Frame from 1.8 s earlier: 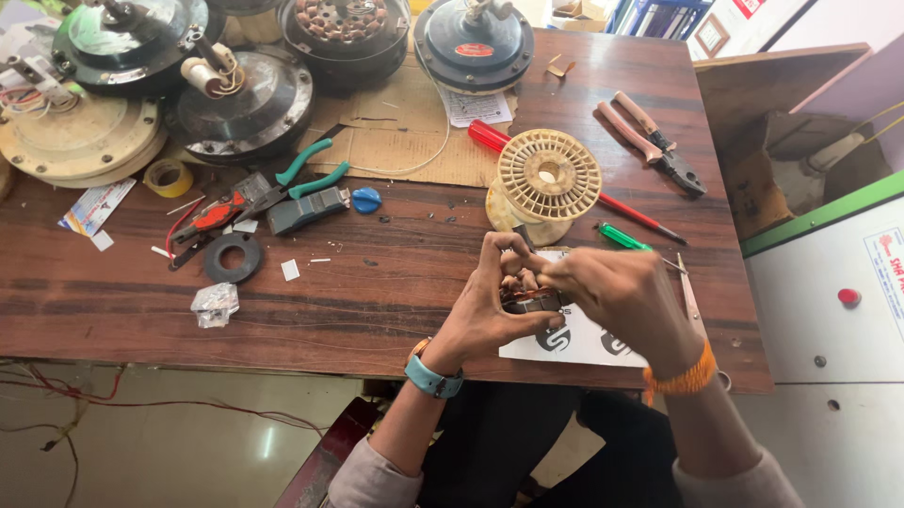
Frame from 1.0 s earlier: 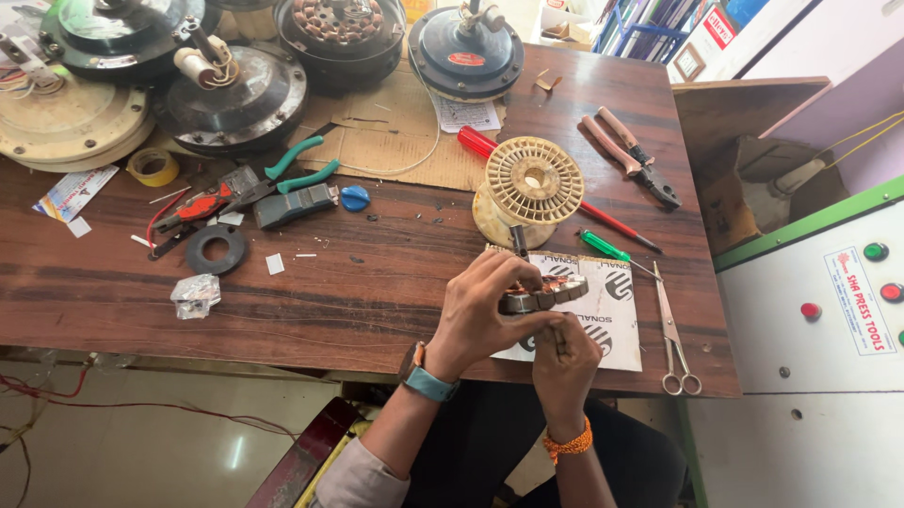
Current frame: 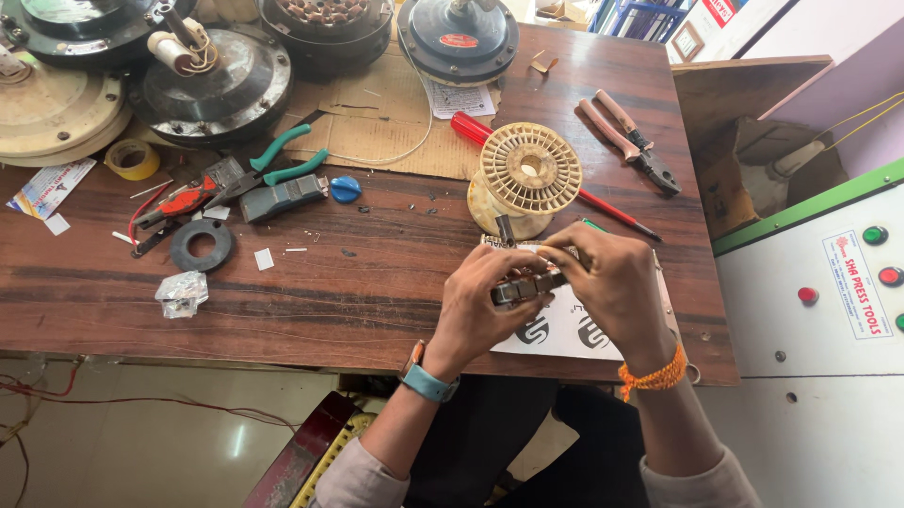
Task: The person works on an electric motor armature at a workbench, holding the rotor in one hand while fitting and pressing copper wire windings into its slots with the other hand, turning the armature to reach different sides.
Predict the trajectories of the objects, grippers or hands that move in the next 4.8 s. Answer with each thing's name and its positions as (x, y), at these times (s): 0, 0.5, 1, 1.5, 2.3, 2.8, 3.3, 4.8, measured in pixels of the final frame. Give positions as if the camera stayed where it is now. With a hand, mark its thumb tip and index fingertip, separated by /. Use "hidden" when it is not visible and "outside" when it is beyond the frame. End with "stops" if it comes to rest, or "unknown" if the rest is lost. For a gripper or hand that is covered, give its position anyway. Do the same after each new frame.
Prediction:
copper-wound motor armature: (525, 285) (508, 280) (526, 265) (540, 272) (522, 285) (518, 293) (530, 280) (482, 280)
left hand: (547, 300)/(539, 259) (539, 298)/(501, 241) (542, 283)/(520, 241) (567, 298)/(545, 240) (520, 275)/(522, 243) (518, 286)/(553, 265) (541, 239)/(555, 214) (444, 312)/(475, 296)
right hand: (546, 251)/(547, 242) (521, 258)/(526, 243) (552, 293)/(555, 293) (577, 301)/(577, 307) (579, 308)/(578, 302) (565, 347)/(562, 341) (622, 329)/(605, 331) (503, 347)/(480, 330)

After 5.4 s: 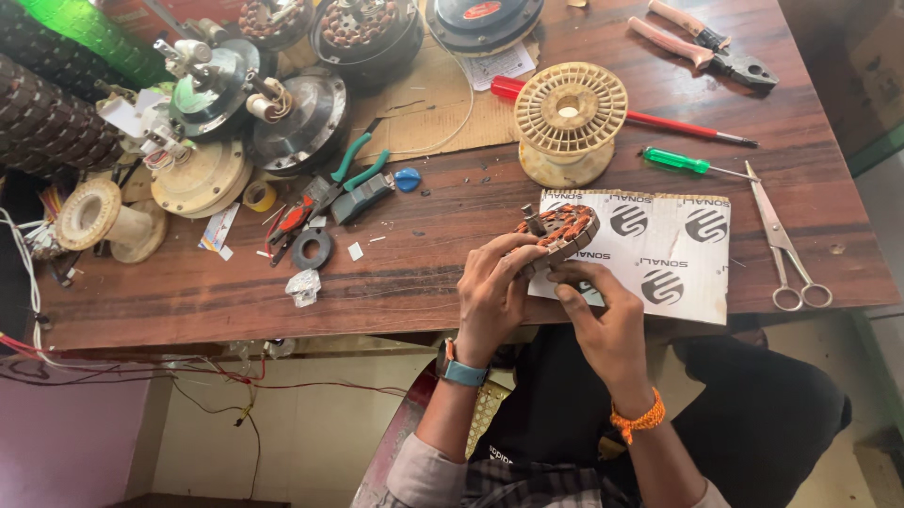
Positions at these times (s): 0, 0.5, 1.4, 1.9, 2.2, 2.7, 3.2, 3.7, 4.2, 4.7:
copper-wound motor armature: (554, 237) (556, 234) (572, 234) (558, 234) (565, 237) (588, 239) (591, 236) (579, 241) (590, 231) (583, 233)
left hand: (531, 268)/(541, 244) (559, 259)/(544, 228) (554, 257)/(565, 224) (556, 257)/(556, 226) (565, 258)/(554, 233) (599, 261)/(584, 235) (602, 256)/(588, 232) (588, 265)/(554, 203) (593, 267)/(589, 230) (589, 261)/(587, 230)
right hand: (556, 286)/(559, 270) (565, 273)/(562, 271) (618, 285)/(616, 280) (597, 276)/(590, 269) (610, 276)/(607, 271) (651, 242)/(661, 240) (609, 201)/(617, 198) (575, 219)/(582, 213) (610, 268)/(619, 279) (640, 248)/(649, 244)

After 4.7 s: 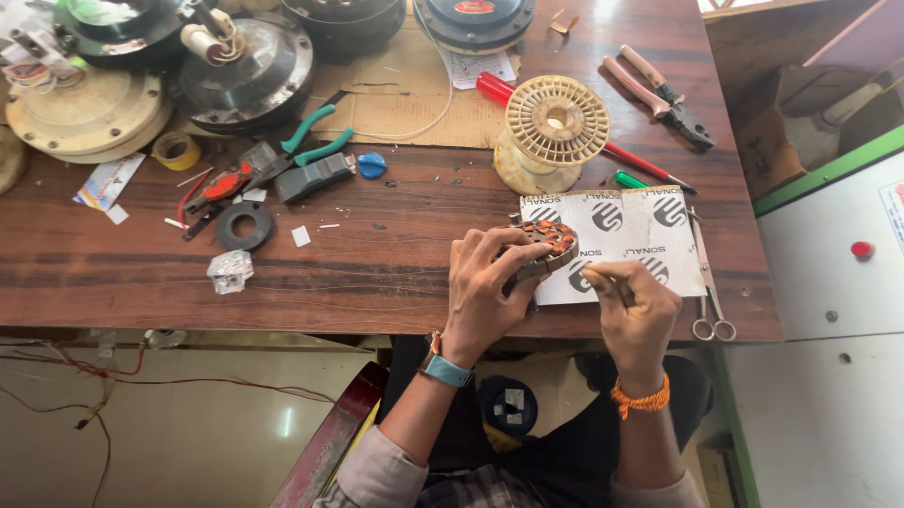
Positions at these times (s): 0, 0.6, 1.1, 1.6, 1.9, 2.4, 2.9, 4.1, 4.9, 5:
copper-wound motor armature: (540, 248) (539, 256) (554, 251) (556, 259) (552, 265) (552, 260) (554, 242) (524, 218) (547, 233) (547, 235)
left hand: (541, 276)/(546, 246) (535, 260)/(491, 169) (541, 265)/(517, 192) (538, 273)/(508, 212) (526, 283)/(496, 229) (527, 287)/(511, 246) (547, 277)/(552, 240) (503, 239)/(503, 200) (527, 256)/(553, 225) (524, 252)/(553, 225)
right hand: (587, 269)/(595, 267) (551, 234)/(568, 228) (548, 281)/(559, 277) (549, 306)/(557, 314) (533, 316)/(542, 322) (563, 299)/(567, 305) (618, 287)/(617, 289) (604, 253)/(616, 248) (552, 277)/(540, 253) (548, 279)/(533, 256)

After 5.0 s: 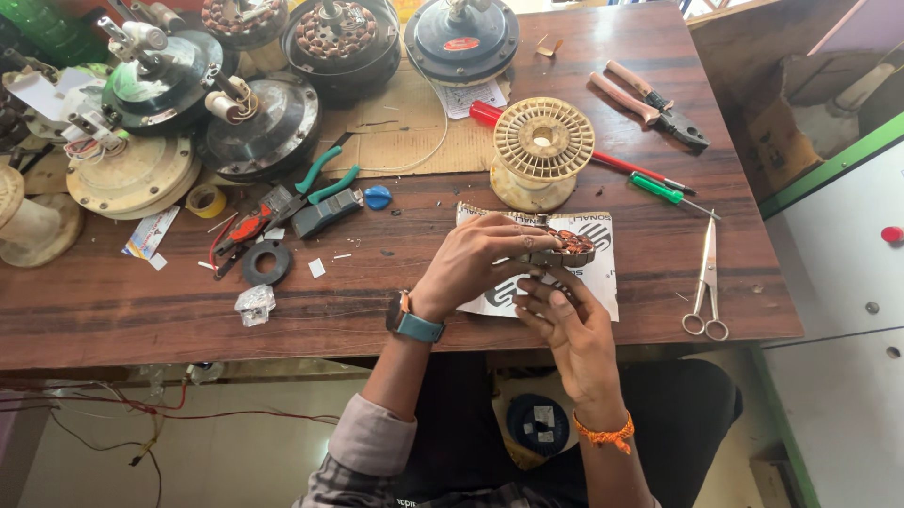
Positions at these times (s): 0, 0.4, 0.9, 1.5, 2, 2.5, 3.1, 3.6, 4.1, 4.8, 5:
left hand: (533, 267)/(558, 238) (558, 290)/(563, 246) (550, 273)/(554, 244) (562, 275)/(565, 242) (547, 236)/(522, 199) (572, 244)/(558, 201) (553, 248)/(545, 220) (567, 274)/(574, 246) (568, 273)/(577, 243) (554, 246)/(535, 178) (554, 249)/(566, 198)
right hand: (558, 291)/(542, 270) (554, 304)/(542, 303) (600, 287)/(599, 279) (585, 224)/(588, 215) (563, 218)/(569, 209) (573, 262)/(584, 259) (544, 306)/(546, 309) (616, 281)/(619, 280) (608, 241)/(609, 236) (565, 236)/(570, 224) (571, 269)/(576, 260)

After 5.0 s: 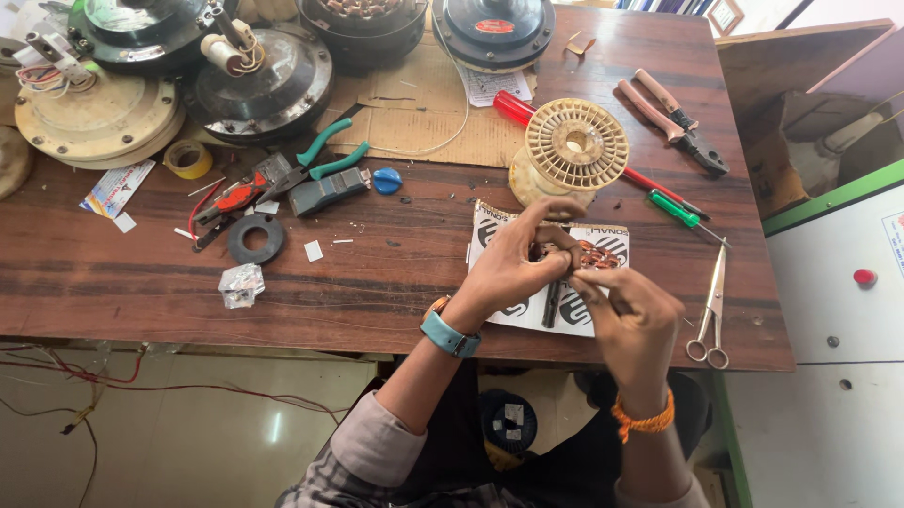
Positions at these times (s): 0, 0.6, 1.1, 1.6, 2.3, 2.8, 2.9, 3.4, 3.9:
left hand: (563, 257)/(580, 206) (574, 261)/(579, 243) (571, 272)/(576, 247) (571, 285)/(582, 257) (572, 283)/(583, 250) (575, 255)/(546, 168) (572, 255)/(548, 175) (576, 303)/(581, 252) (575, 289)/(587, 264)
right hand: (577, 279)/(583, 271) (577, 303)/(567, 300) (560, 307)/(554, 302) (600, 308)/(597, 300) (611, 239)/(618, 234) (583, 228)/(591, 219) (588, 257)/(596, 249) (564, 302)/(567, 303) (621, 282)/(626, 279)

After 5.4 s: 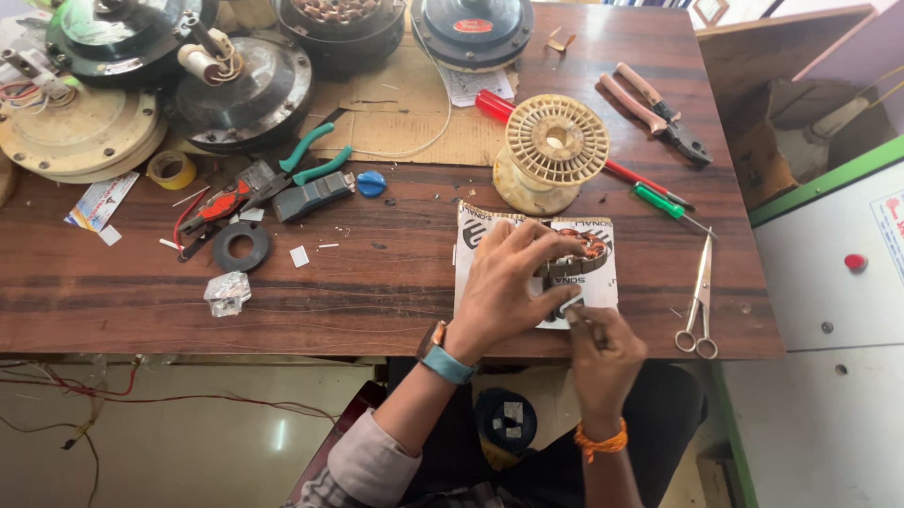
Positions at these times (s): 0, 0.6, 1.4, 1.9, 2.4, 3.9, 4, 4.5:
left hand: (574, 294)/(575, 255) (560, 276)/(572, 250) (569, 249)/(532, 170) (560, 255)/(567, 230) (576, 276)/(583, 249) (576, 284)/(568, 241) (577, 289)/(575, 241) (566, 275)/(566, 251)
right hand: (570, 311)/(573, 311) (612, 249)/(617, 242) (562, 229)/(568, 219) (560, 300)/(563, 298) (622, 277)/(629, 272) (568, 302)/(570, 299) (585, 302)/(589, 301) (606, 256)/(611, 252)

